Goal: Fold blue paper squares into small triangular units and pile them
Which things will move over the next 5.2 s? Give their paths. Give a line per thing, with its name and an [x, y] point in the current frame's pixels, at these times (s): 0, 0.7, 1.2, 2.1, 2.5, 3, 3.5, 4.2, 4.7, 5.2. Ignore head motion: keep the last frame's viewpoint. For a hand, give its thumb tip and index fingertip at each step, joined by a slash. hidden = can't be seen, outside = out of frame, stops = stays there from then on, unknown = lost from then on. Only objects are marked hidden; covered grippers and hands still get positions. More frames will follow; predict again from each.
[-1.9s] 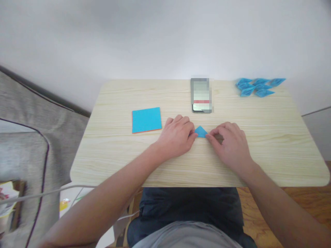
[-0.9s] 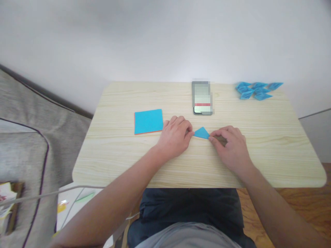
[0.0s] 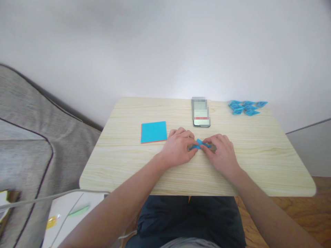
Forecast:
folded blue paper piece: [199, 145] [201, 144] [198, 141] [190, 128] stops
left hand: [197, 149]/[199, 146] [197, 147]/[197, 148] [196, 145]/[198, 141] [191, 132]/[191, 138] [191, 133]/[191, 138] [191, 133]/[191, 138] [191, 134]/[191, 137] [191, 133]/[191, 138] [190, 134]/[191, 136] [189, 135]/[192, 134]
right hand: [202, 146]/[204, 143] [206, 149]/[206, 145] [205, 144]/[203, 141] [196, 131]/[195, 126] [196, 131]/[195, 127] [196, 132]/[196, 129] stops

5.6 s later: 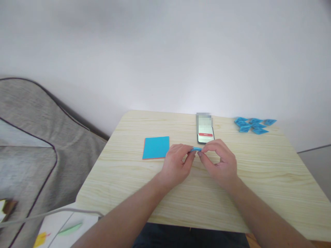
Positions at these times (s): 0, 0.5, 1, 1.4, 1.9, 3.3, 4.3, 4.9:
left hand: [195, 154]/[195, 156] [194, 154]/[198, 153] [194, 155]/[198, 152] [192, 152]/[196, 147] [190, 150]/[195, 146] [194, 152]/[196, 152] [197, 151]/[195, 147] [197, 154]/[194, 149]

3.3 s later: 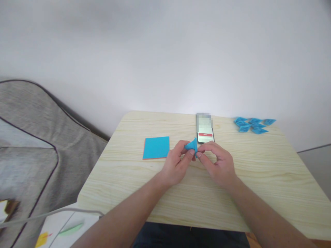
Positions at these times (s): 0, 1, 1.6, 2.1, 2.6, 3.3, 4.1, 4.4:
folded blue paper piece: [193, 145] [197, 154] [197, 152] [199, 154] stops
left hand: [194, 151]/[195, 151] [196, 151]/[195, 147] [197, 153]/[194, 149] [198, 153]/[195, 150] [196, 152]/[193, 149] [199, 153]/[193, 150] [193, 149]/[196, 143] [194, 151]/[195, 148]
right hand: [200, 154]/[198, 152] [201, 155]/[198, 157] [200, 155]/[198, 158] [199, 156]/[197, 158] [199, 156]/[196, 159] [200, 156]/[197, 158] [199, 154]/[196, 154] [198, 154]/[196, 155]

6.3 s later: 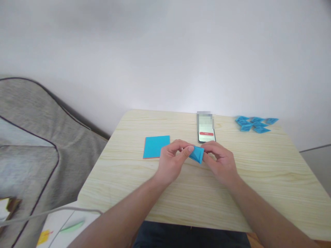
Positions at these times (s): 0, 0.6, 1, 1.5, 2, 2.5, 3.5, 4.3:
folded blue paper piece: [197, 154] [195, 154] [197, 148] [198, 147] [199, 146] [197, 151] [199, 158] [199, 155]
left hand: [192, 148]/[194, 149] [193, 146]/[193, 146] [195, 150]/[194, 140] [197, 153]/[197, 152] [197, 154]/[198, 148] [196, 150]/[194, 150] [199, 153]/[196, 155] [196, 152]/[194, 153]
right hand: [201, 153]/[199, 153] [198, 152]/[199, 158] [201, 149]/[200, 155] [201, 149]/[201, 156] [203, 147]/[203, 155] [204, 149]/[202, 150] [200, 152]/[200, 151] [202, 151]/[202, 154]

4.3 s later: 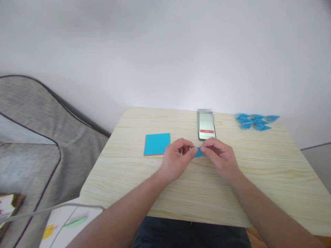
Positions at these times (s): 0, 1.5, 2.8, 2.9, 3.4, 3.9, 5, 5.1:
folded blue paper piece: [199, 152] [200, 146] [202, 142] [200, 142] [200, 145] [197, 149] stops
left hand: [197, 149]/[194, 150] [198, 148]/[192, 155] [195, 146]/[194, 152] [193, 145]/[193, 151] [193, 146]/[193, 153] [191, 143]/[191, 150] [195, 146]/[194, 148] [197, 150]/[196, 141]
right hand: [202, 149]/[202, 151] [204, 143]/[204, 147] [199, 151]/[199, 156] [199, 151]/[199, 157] [201, 149]/[199, 154] [200, 151]/[201, 156] [203, 147]/[205, 154] [204, 146]/[205, 153]

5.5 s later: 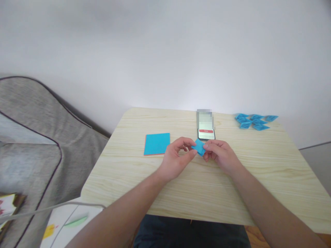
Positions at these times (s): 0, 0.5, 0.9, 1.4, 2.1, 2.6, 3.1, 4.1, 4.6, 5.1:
folded blue paper piece: [199, 147] [203, 150] [207, 156] [207, 160] [206, 161] [206, 161] [207, 160] [206, 161] [206, 162] [210, 156]
left hand: [197, 151]/[195, 146] [200, 152]/[198, 149] [204, 162]/[206, 155] [203, 163]/[203, 164] [202, 158]/[199, 159] [202, 157]/[202, 157] [202, 158]/[202, 159] [199, 159]/[204, 152] [202, 162]/[207, 158] [202, 156]/[202, 154]
right hand: [203, 146]/[205, 152] [208, 151]/[204, 142] [209, 159]/[208, 152] [213, 165]/[210, 162] [212, 158]/[213, 161] [211, 158]/[213, 161] [214, 159]/[212, 159] [214, 159]/[211, 154] [213, 161]/[211, 157] [210, 159]/[208, 156]

